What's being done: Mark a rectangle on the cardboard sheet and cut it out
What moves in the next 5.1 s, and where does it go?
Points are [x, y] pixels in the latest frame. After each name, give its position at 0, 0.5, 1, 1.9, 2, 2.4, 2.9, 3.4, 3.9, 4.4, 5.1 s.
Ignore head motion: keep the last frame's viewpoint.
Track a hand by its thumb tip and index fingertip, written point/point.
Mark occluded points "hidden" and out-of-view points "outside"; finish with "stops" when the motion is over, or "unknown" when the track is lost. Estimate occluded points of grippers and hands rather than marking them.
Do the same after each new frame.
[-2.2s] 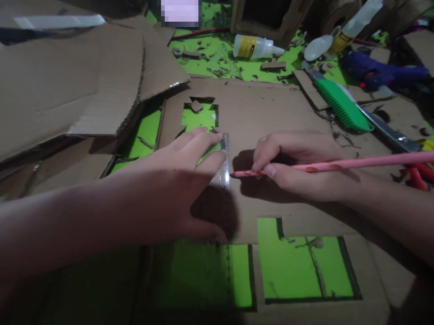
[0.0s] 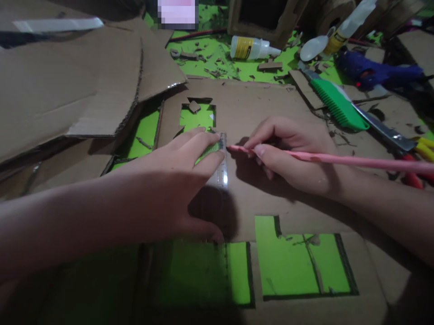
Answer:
pink pencil: [330, 159] [331, 170] [328, 165] [328, 165] [334, 158] [328, 164] [333, 157] [412, 133] [352, 213] [346, 197] [349, 186]
clear plastic ruler: [216, 202] [216, 201] [215, 202] [216, 202] [215, 202] [216, 202] [215, 202] [268, 192] [270, 175] [275, 149] [283, 142]
left hand: [220, 229]/[225, 161] [217, 232]/[220, 167] [220, 233]/[227, 163] [220, 232]/[225, 162] [220, 233]/[223, 165] [219, 228]/[223, 163] [220, 232]/[226, 159] [231, 206]/[232, 145] [224, 205]/[231, 152] [220, 211]/[231, 163] [220, 211]/[238, 164]
right hand: [247, 148]/[252, 160] [259, 180]/[258, 193] [244, 145]/[243, 154] [246, 144]/[245, 155] [251, 158]/[252, 170] [248, 144]/[246, 155] [241, 137]/[244, 150] [286, 99]/[266, 124] [286, 183]/[268, 170] [307, 164]/[278, 161] [323, 151]/[293, 153]

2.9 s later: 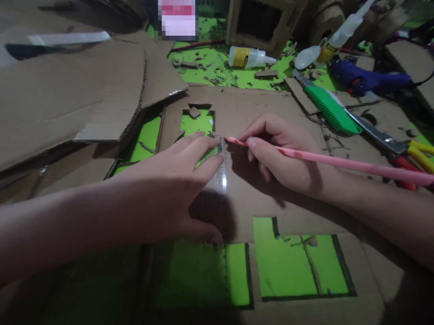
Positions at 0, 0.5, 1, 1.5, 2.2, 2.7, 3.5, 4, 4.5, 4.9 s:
pink pencil: [325, 160] [393, 139] [345, 214] [340, 199] [343, 187] [344, 184] [344, 183] [346, 185] [371, 79] [330, 67]
clear plastic ruler: [215, 204] [266, 194] [267, 177] [272, 153] [279, 146] stops
left hand: [220, 233]/[225, 162] [230, 208]/[231, 149] [223, 207]/[229, 155] [219, 213]/[230, 166] [219, 213]/[237, 167] [224, 209]/[236, 168] [226, 212]/[240, 161] [228, 213]/[241, 160] [230, 204]/[240, 159] [234, 204]/[241, 157]
right hand: [239, 141]/[242, 153] [279, 107]/[262, 129] [283, 185]/[265, 173] [303, 167]/[275, 164] [317, 154]/[290, 156] [322, 153]/[293, 155] [320, 151]/[290, 159] [318, 154]/[289, 157] [290, 97]/[272, 107] [238, 123]/[239, 129]

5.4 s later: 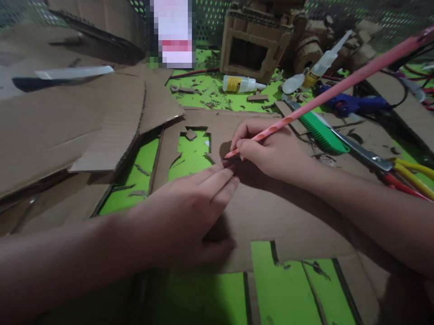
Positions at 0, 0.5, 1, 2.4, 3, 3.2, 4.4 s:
pink pencil: [317, 102] [328, 98] [333, 94] [327, 115] [373, 101] [390, 176] [331, 154]
clear plastic ruler: [275, 168] [275, 170] [276, 170] [277, 172] [279, 172] [272, 198] [234, 218]
left hand: [230, 231]/[238, 178] [228, 228]/[237, 177] [229, 228]/[238, 178] [233, 232]/[237, 179] [228, 230]/[238, 181] [225, 227]/[238, 187] [224, 225]/[235, 197]
right hand: [234, 146]/[237, 153] [243, 145]/[252, 155] [247, 143]/[255, 153] [234, 149]/[240, 157] [254, 122]/[254, 135] [276, 154]/[260, 155] [257, 154]/[258, 160]

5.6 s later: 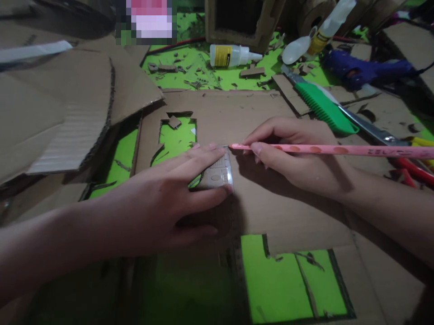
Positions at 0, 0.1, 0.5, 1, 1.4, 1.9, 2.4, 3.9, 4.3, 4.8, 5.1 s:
pink pencil: [332, 150] [332, 151] [334, 163] [333, 176] [334, 180] [337, 180] [373, 158] [399, 211] [361, 200] [363, 202] [360, 223]
clear plastic ruler: [222, 215] [222, 216] [223, 216] [223, 217] [223, 216] [223, 217] [232, 219] [280, 166] [291, 172] stops
left hand: [210, 219]/[220, 197] [212, 219]/[222, 197] [210, 220]/[220, 198] [212, 220]/[225, 196] [214, 223]/[225, 196] [212, 221]/[230, 196] [213, 218]/[229, 188] [216, 208]/[227, 150] [235, 226]/[244, 187] [238, 231]/[243, 196] [239, 232]/[246, 195]
right hand: [244, 146]/[242, 156] [244, 146]/[242, 156] [247, 154]/[243, 165] [248, 164]/[242, 173] [250, 170]/[244, 177] [253, 174]/[243, 183] [249, 144]/[246, 151] [346, 184]/[323, 171] [319, 177]/[306, 177] [326, 182]/[308, 184] unknown

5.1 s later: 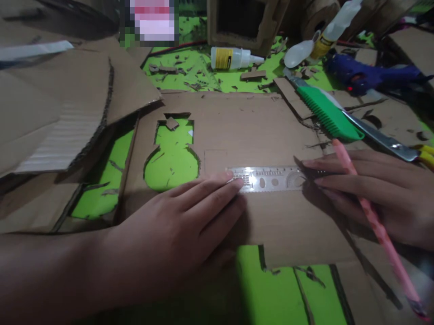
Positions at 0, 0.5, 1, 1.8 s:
pink pencil: [366, 237] [360, 284] [361, 271] [362, 272]
clear plastic ruler: [293, 179] [239, 219] [219, 222] [220, 222]
left hand: [234, 241]/[243, 202] [221, 217]/[230, 181] [214, 230]/[223, 194] [213, 218]/[221, 193]

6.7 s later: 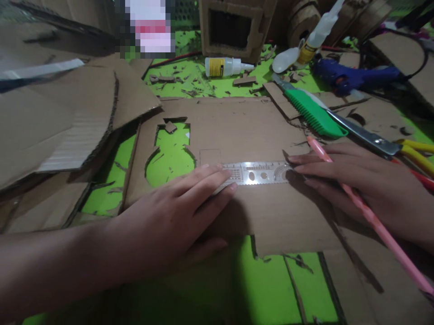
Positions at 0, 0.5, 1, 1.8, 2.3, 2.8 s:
pink pencil: [363, 208] [364, 207] [338, 121] [323, 121] [337, 119] [365, 134]
right hand: [313, 180]/[285, 177] [318, 181]/[286, 177] [273, 131]/[259, 144] [237, 152]/[234, 163] [255, 149]/[254, 163] [287, 152]/[284, 162]

